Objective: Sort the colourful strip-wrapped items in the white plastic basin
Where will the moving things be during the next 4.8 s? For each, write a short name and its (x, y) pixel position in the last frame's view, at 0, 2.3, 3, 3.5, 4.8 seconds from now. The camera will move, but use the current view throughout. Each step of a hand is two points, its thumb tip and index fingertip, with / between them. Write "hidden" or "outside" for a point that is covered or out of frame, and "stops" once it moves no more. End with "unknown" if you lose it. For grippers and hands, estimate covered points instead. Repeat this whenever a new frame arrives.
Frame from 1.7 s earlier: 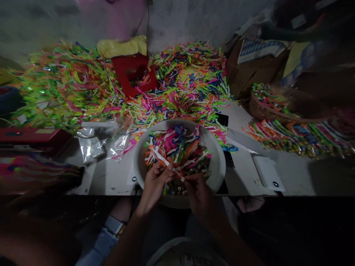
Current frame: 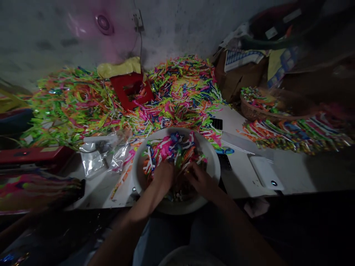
green and white strip packet: hidden (158, 173) (122, 173) (124, 181) hidden
left hand: (172, 170)/(175, 168) (170, 174)/(172, 175) (123, 166)/(117, 160) unknown
right hand: (186, 173)/(186, 172) (177, 186)/(176, 187) (181, 201)/(184, 195) (181, 183)/(181, 185) (181, 187)/(182, 188)

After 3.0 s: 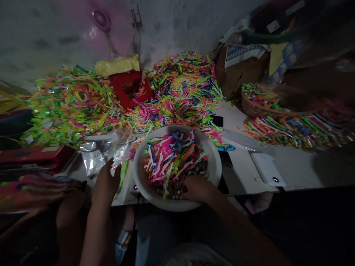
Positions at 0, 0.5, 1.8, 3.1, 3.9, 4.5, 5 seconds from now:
green and white strip packet: (123, 171) (125, 179) hidden hidden hidden hidden hidden
blue and white strip packet: hidden hidden (161, 171) (161, 173) (121, 163) (121, 163) hidden
pink and white strip packet: hidden hidden hidden hidden hidden (159, 156) (158, 175)
right hand: (183, 198)/(185, 193) (182, 180)/(182, 183) (183, 184)/(183, 185) (181, 184)/(179, 186) (183, 193)/(179, 190) (183, 195)/(175, 196) (179, 198)/(172, 196)

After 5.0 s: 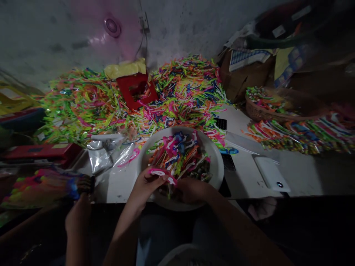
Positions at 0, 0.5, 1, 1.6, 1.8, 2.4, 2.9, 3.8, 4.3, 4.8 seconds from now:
pink and white strip packet: (161, 174) (179, 175) (160, 172) (158, 174) (158, 173) (163, 179) (146, 182) (124, 168) hidden hidden
left hand: (166, 175)/(165, 173) (174, 181)/(171, 175) (166, 172)/(164, 168) (165, 173)/(163, 172) (165, 174)/(163, 172) (170, 178)/(165, 172) (150, 184)/(148, 184) (168, 158)/(166, 153) (169, 174)/(162, 165) (171, 177)/(162, 164)
right hand: (181, 199)/(174, 196) (186, 172)/(180, 169) (190, 180)/(195, 177) (187, 187)/(185, 182) (187, 187)/(185, 182) (184, 188)/(185, 186) (177, 196)/(177, 191) (186, 190)/(185, 184) (190, 188)/(193, 183) (186, 191)/(187, 190)

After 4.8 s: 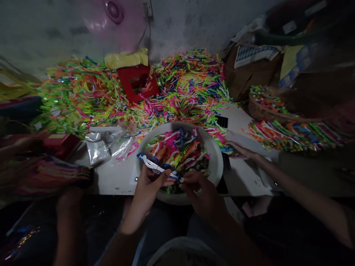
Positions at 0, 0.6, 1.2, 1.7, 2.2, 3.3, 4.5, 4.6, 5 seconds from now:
blue and white strip packet: (160, 168) (157, 175) (127, 149) (123, 161) stops
green and white strip packet: hidden hidden hidden hidden (165, 167) (161, 176) (124, 151) (128, 154) (121, 192)
left hand: (170, 171)/(161, 158) (170, 179)/(163, 172) (133, 156)/(124, 146) (169, 168)/(171, 160) (162, 162)/(159, 156) (168, 174)/(161, 163) (129, 151)/(118, 136) (129, 151)/(118, 136) (154, 158)/(151, 150)
right hand: (185, 185)/(186, 185) (181, 189)/(179, 185) (186, 187)/(187, 183) (185, 180)/(185, 179) (193, 179)/(191, 183) (181, 190)/(178, 190) (187, 190)/(188, 187) (187, 190)/(188, 187) (186, 181)/(183, 176)

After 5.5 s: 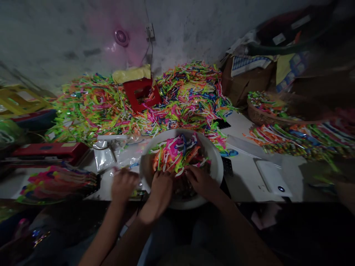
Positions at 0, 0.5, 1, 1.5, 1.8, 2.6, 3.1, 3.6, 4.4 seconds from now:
pink and white strip packet: hidden (171, 169) (168, 178) (179, 190) (159, 175) (163, 183) (161, 185) (121, 163) (127, 169)
left hand: (166, 170)/(165, 166) (171, 173)/(171, 165) (170, 176)/(174, 170) (181, 194)/(182, 193) (167, 175)/(164, 175) (171, 182)/(168, 182) (171, 186)/(166, 190) (126, 163)/(124, 163) (171, 167)/(174, 167)
right hand: (187, 173)/(183, 170) (185, 181)/(184, 176) (192, 184)/(185, 181) (191, 180)/(188, 167) (189, 191)/(188, 190) (184, 195)/(188, 196) (183, 200)/(180, 198) (187, 192)/(190, 189) (183, 183)/(181, 179)

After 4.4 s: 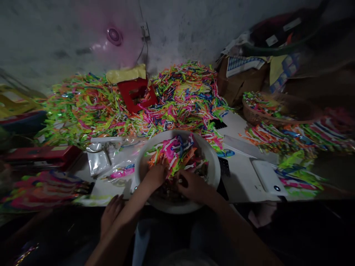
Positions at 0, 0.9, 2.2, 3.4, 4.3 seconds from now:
pink and white strip packet: hidden (163, 165) (156, 188) (118, 164) (118, 164)
green and white strip packet: hidden hidden hidden (181, 162) (160, 169)
left hand: (167, 170)/(171, 169) (168, 169)/(166, 163) (171, 188)/(168, 185) (178, 160)/(176, 160) (166, 172)/(166, 170)
right hand: (180, 187)/(178, 182) (189, 186)/(186, 183) (178, 199)/(179, 201) (189, 171)/(189, 174) (192, 178)/(197, 181)

